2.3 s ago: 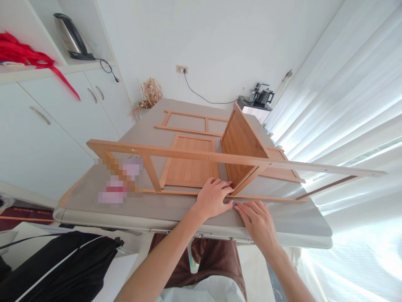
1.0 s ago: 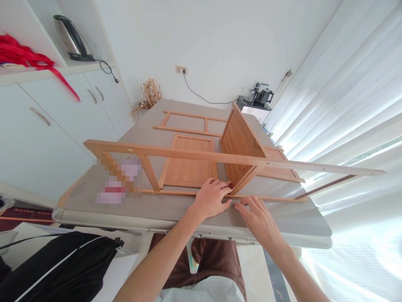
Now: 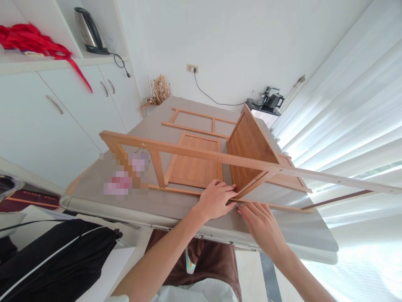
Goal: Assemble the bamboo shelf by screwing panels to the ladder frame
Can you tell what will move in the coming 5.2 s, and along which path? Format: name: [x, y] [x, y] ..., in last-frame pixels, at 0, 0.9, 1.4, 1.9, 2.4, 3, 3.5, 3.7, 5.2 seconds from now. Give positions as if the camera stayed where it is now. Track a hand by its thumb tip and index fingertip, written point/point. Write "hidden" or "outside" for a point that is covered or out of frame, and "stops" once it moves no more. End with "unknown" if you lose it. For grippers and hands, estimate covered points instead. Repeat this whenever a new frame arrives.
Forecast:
right hand: [244, 212]/[240, 212] [246, 214]/[241, 212] [251, 214]/[240, 212] [243, 213]/[239, 213] [244, 212]/[240, 211] [247, 215]/[241, 214] stops

